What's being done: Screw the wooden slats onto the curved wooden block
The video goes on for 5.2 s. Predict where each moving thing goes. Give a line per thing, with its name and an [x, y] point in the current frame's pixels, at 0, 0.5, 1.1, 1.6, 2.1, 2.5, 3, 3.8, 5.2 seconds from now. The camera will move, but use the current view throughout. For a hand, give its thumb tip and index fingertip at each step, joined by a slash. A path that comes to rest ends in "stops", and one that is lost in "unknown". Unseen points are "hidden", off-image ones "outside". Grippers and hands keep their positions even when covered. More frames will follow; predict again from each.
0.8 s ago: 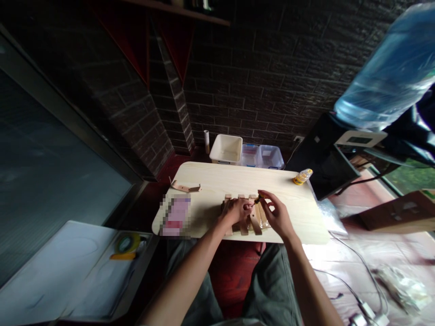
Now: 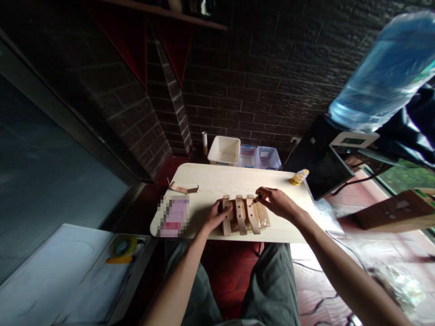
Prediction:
left hand: [231, 208]/[227, 201] [230, 207]/[226, 201] [229, 208]/[227, 201] [229, 208]/[227, 201] [229, 208]/[227, 202] [224, 204]/[220, 198] [251, 211]/[250, 209] [249, 210]/[250, 207] [248, 208]/[249, 209]

